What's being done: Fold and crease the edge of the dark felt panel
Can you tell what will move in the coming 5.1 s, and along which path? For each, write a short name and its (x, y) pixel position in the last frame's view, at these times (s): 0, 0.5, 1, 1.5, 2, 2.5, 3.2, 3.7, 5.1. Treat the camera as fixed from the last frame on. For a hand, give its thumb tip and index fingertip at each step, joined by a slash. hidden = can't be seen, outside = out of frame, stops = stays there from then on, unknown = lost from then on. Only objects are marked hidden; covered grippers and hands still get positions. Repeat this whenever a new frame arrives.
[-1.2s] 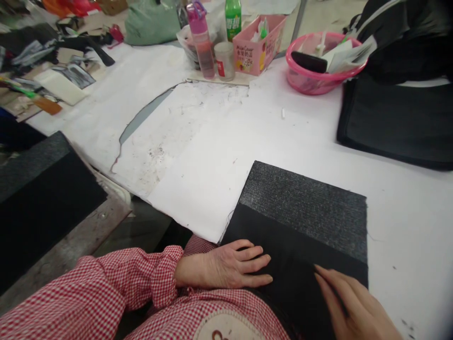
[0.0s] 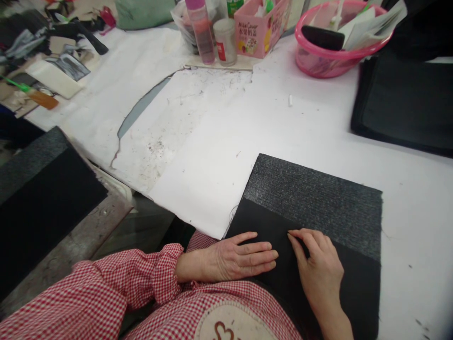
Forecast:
black felt panel: (297, 274) (297, 258) (291, 255) (296, 258) (297, 260) (300, 260) (299, 264) (301, 267) (278, 246)
left hand: (252, 267)/(272, 266) (261, 271)/(270, 255) (258, 219)/(263, 211) (267, 210)/(269, 209) (261, 215)/(252, 202) (241, 204)/(229, 189) (255, 212)/(247, 205) (257, 214)/(248, 205) (232, 197)/(247, 204)
right hand: (292, 237)/(292, 234) (275, 217)/(275, 213) (273, 213)/(274, 214) (274, 216)/(274, 219) (273, 216)/(273, 214) (276, 217)/(277, 219) (299, 228)/(311, 232) (333, 237)/(336, 232) (271, 217)/(268, 207)

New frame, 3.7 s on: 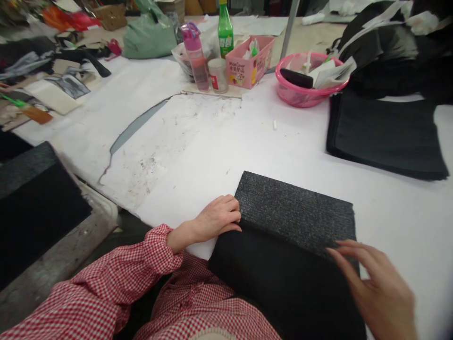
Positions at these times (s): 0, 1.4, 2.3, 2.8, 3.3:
black felt panel: (285, 285) (263, 264) (279, 288) stops
left hand: (243, 231)/(236, 222) (219, 214)/(234, 221) (232, 233)/(252, 244) (223, 228)/(237, 236) (239, 246)/(247, 246)
right hand: (313, 253)/(317, 247) (256, 233)/(254, 224) (254, 247)/(255, 251) (256, 248)/(256, 249) (247, 249)/(245, 250)

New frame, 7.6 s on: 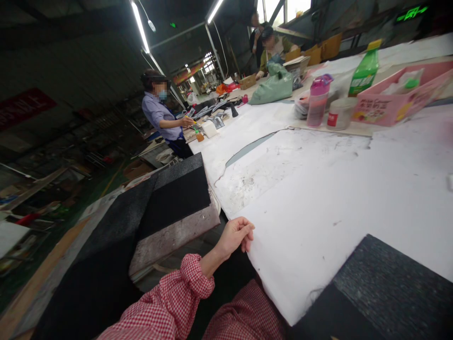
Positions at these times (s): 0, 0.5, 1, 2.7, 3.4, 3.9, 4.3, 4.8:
black felt panel: (333, 321) (333, 321) outside outside outside outside outside outside
left hand: (255, 224)/(252, 231) (245, 220)/(248, 211) (305, 277)/(307, 278) (354, 312)/(348, 305) (347, 301)/(348, 300) (335, 297)/(342, 299) stops

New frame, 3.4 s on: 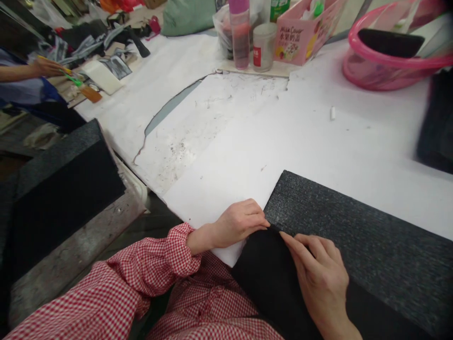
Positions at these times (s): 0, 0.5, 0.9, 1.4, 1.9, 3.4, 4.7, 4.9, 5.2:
black felt panel: (311, 297) (306, 288) (305, 288) (304, 288) (305, 291) (332, 320) (336, 329) stops
left hand: (268, 228)/(269, 226) (261, 229)/(266, 227) (260, 229)/(267, 227) (260, 228)/(267, 226) (258, 229)/(266, 225) (265, 243)/(281, 235) (287, 255)/(305, 248) (287, 254)/(308, 249) (292, 258)/(313, 253)
right hand: (293, 245)/(285, 234) (296, 246)/(281, 232) (297, 246)/(279, 231) (296, 246)/(277, 231) (294, 246)/(276, 230) (311, 261)/(298, 242) (335, 275)/(318, 255) (346, 279)/(326, 261) (348, 284)/(326, 261)

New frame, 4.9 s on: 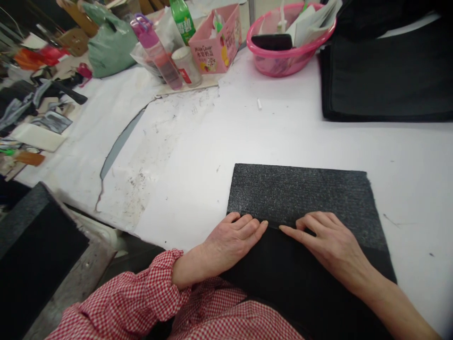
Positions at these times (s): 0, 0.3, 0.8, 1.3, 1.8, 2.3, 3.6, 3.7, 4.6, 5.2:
black felt panel: (301, 280) (301, 280) (302, 280) (306, 279) (310, 280) (310, 283) (315, 285) (314, 285) (307, 284) (305, 284)
left hand: (253, 235)/(267, 223) (257, 237)/(272, 225) (269, 240)/(285, 228) (279, 241)/(294, 230) (291, 243)/(307, 232) (302, 246)/(321, 235) (342, 258)/(352, 246) (344, 259)/(357, 247) (362, 264)/(375, 253) (371, 267)/(372, 258)
right hand: (299, 235)/(282, 227) (302, 238)/(283, 227) (312, 239)/(294, 230) (324, 242)/(305, 232) (340, 246)/(321, 235) (351, 251)/(332, 238) (387, 262)/(365, 245) (391, 263)/(368, 246) (409, 269)/(387, 253) (412, 273)/(388, 254)

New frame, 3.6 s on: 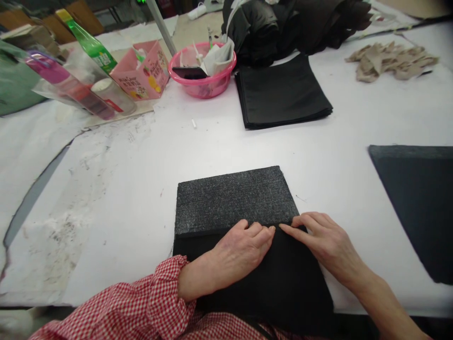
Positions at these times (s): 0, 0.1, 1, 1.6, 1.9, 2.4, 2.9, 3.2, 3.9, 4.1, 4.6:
black felt panel: (251, 277) (251, 277) (246, 278) (246, 279) (245, 278) (245, 278) (245, 278) (246, 280) (247, 278) (241, 282) (245, 284)
left hand: (267, 244)/(275, 229) (269, 244)/(278, 229) (280, 243)/(289, 229) (286, 243)/(290, 234) (288, 243)/(294, 230) (289, 243)/(295, 231) (292, 243)/(299, 231) (294, 243)/(296, 232) (190, 254)/(196, 237) (181, 256)/(177, 241) (184, 257)/(182, 248)
right hand: (298, 234)/(282, 226) (300, 233)/(284, 226) (311, 233)/(296, 226) (312, 236)/(296, 227) (317, 233)/(305, 221) (314, 233)/(302, 226) (319, 238)/(304, 226) (320, 240)/(305, 224) (315, 241)/(299, 224) (312, 239)/(304, 225) (281, 238)/(288, 235)

